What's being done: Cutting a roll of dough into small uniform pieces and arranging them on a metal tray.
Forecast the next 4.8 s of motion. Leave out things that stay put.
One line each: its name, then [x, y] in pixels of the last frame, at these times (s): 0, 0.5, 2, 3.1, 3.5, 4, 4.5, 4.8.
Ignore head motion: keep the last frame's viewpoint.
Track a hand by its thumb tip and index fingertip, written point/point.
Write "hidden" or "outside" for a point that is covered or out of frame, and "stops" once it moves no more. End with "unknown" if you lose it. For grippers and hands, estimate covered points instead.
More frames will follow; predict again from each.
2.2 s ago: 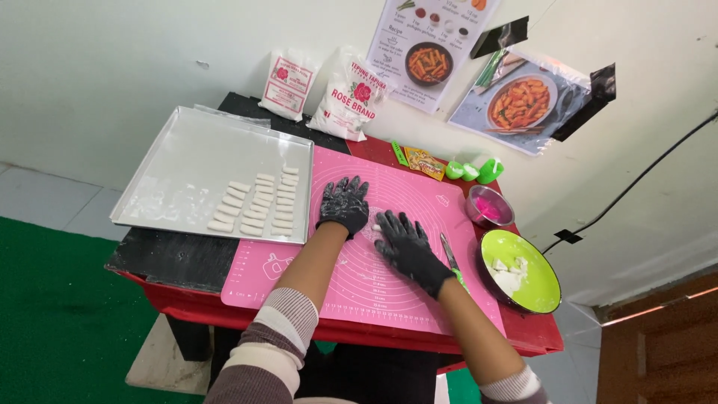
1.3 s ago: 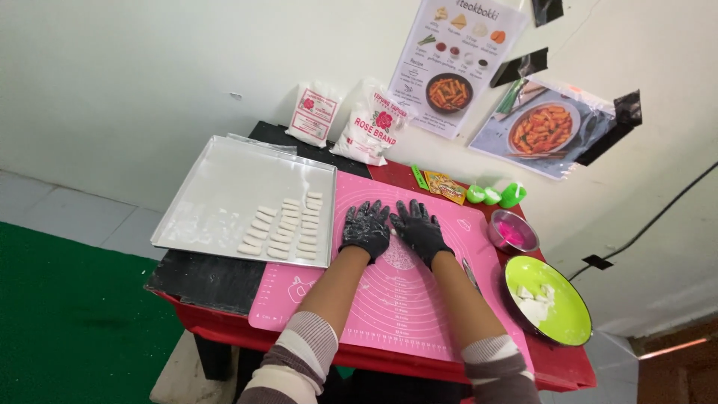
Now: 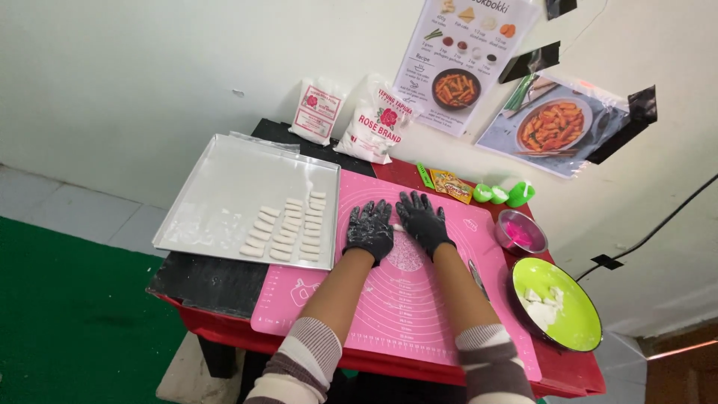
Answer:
white dough roll: [408, 229] hidden [407, 246] [424, 278] [424, 278] hidden hidden hidden
left hand: [388, 226]/[388, 207] [382, 226]/[382, 201] [382, 226]/[378, 198] [374, 225]/[376, 200] [378, 222]/[378, 198] [439, 272]/[430, 231] [448, 298]/[427, 242] [437, 242]/[413, 202]
right hand: [395, 218]/[397, 199] [394, 235]/[395, 212] [386, 218]/[404, 200] [480, 297]/[489, 284] [466, 295]/[475, 278] [427, 285]/[424, 251] [413, 269]/[412, 236] [406, 219]/[407, 198]

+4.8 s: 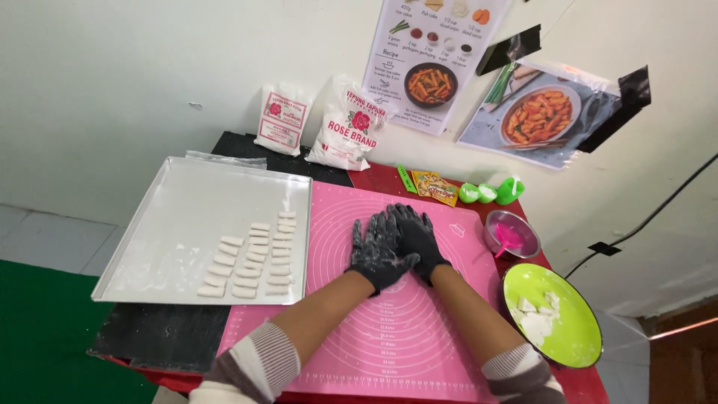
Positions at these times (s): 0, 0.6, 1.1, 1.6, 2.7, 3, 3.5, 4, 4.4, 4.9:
green-handled knife: [467, 303] [467, 303] [467, 303] [467, 303] [467, 303] [467, 303] [468, 305] [468, 307] [470, 307] [453, 276]
left hand: [421, 257]/[393, 213] [424, 311]/[406, 256] [425, 330]/[407, 274] [408, 247]/[390, 214] [404, 259]/[384, 226] [399, 221]/[382, 201] [384, 253]/[381, 235] [373, 254]/[373, 229] [370, 257]/[371, 230] [373, 257]/[368, 252]
right hand: [388, 231]/[389, 206] [402, 272]/[397, 240] [406, 291]/[398, 255] [386, 221]/[389, 199] [394, 225]/[390, 208] [412, 204]/[411, 188] [455, 293]/[455, 274] [468, 333]/[486, 321] [469, 328]/[476, 328] [451, 300]/[457, 288]

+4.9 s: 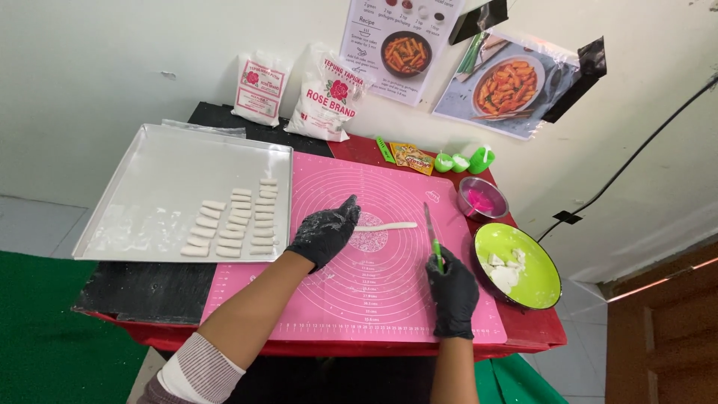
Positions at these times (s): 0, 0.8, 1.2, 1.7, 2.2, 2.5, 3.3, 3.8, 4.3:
green-handled knife: [433, 237] [428, 246] [447, 247] [442, 253] [443, 249] [446, 247] [394, 156] stops
left hand: [359, 219]/[353, 218] [357, 217]/[351, 210] [358, 218]/[339, 195] [358, 219]/[343, 196] [330, 201]/[333, 169] [302, 166]/[305, 147] [298, 143]/[294, 145] [297, 155]/[289, 150] [294, 152]/[286, 143]
right hand: [432, 258]/[437, 249] [429, 268]/[435, 256] [449, 268]/[451, 261] [446, 267]/[448, 263] [447, 273]/[449, 267] [463, 285]/[462, 285] [408, 176]/[404, 168] [413, 178]/[410, 169] [407, 178]/[413, 164]

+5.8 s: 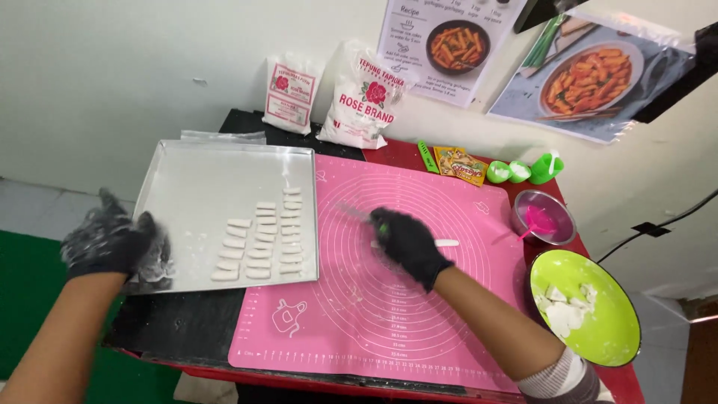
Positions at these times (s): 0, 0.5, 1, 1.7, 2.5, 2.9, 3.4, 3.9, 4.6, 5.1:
white dough roll: [444, 242] [444, 242] [444, 242] [444, 242] [444, 242] [444, 242] [444, 242] [444, 242] [417, 244] [417, 244]
green-handled knife: [362, 215] [333, 297] [358, 278] [519, 303] [501, 298] [469, 266] [471, 258] [467, 262] stops
metal tray with dough pieces: [228, 214] [204, 202] [216, 193] [237, 209] [246, 219] [244, 224] stops
left hand: [149, 214]/[107, 190] [110, 206]/[106, 215] [119, 195]/[116, 199] [159, 205]/[155, 206] [164, 217]/[164, 221] [176, 199]/[156, 188] [391, 251]/[380, 214] [384, 239]/[386, 213] [385, 247]/[378, 221] [384, 247]/[378, 221]
right hand: [374, 227]/[374, 227] [351, 291]/[342, 284] [376, 280]/[368, 272] [526, 319]/[536, 301] [506, 320]/[521, 295] [477, 291]/[474, 268] [468, 273]/[473, 258] [467, 277]/[471, 260] stops

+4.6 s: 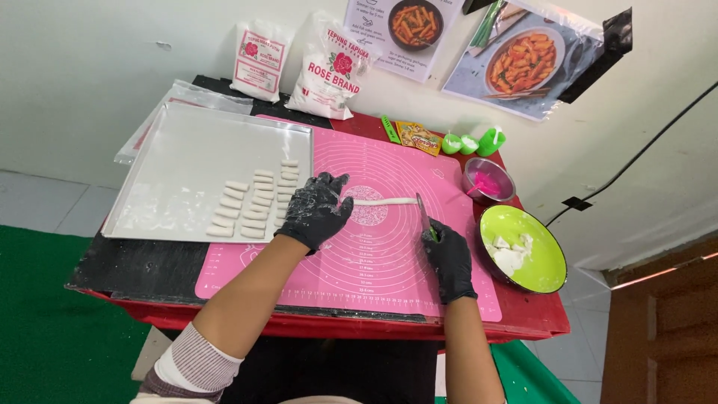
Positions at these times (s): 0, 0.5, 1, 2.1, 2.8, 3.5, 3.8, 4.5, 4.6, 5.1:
green-handled knife: [425, 219] [425, 220] [433, 217] [433, 209] [414, 220] [414, 222] [411, 222] [416, 222] stops
right hand: [424, 230]/[428, 218] [425, 232]/[426, 221] [431, 230]/[434, 217] [431, 225]/[436, 214] [415, 233]/[417, 221] [415, 233]/[416, 222] [414, 235]/[415, 224] [416, 235]/[419, 224] stops

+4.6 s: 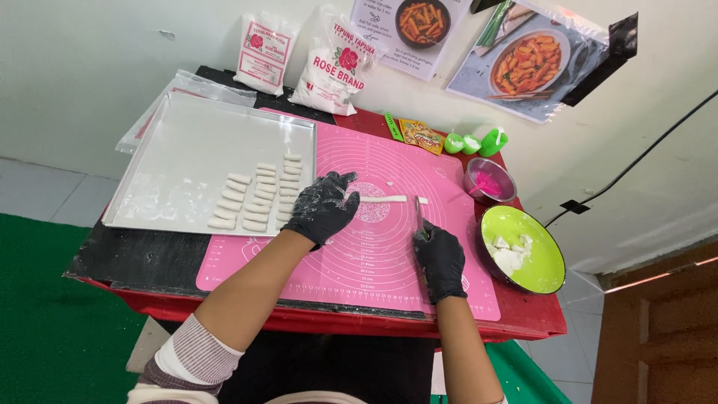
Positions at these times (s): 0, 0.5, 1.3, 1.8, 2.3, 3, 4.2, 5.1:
green-handled knife: [420, 221] [421, 218] [400, 216] [401, 217] [399, 218] [399, 218] [399, 217] [368, 242]
right hand: [419, 234]/[423, 224] [419, 232]/[425, 220] [396, 233]/[401, 220] [401, 234]/[404, 221] [399, 234]/[402, 221] [397, 233]/[402, 221] [398, 234]/[403, 221] [370, 255]/[364, 237]

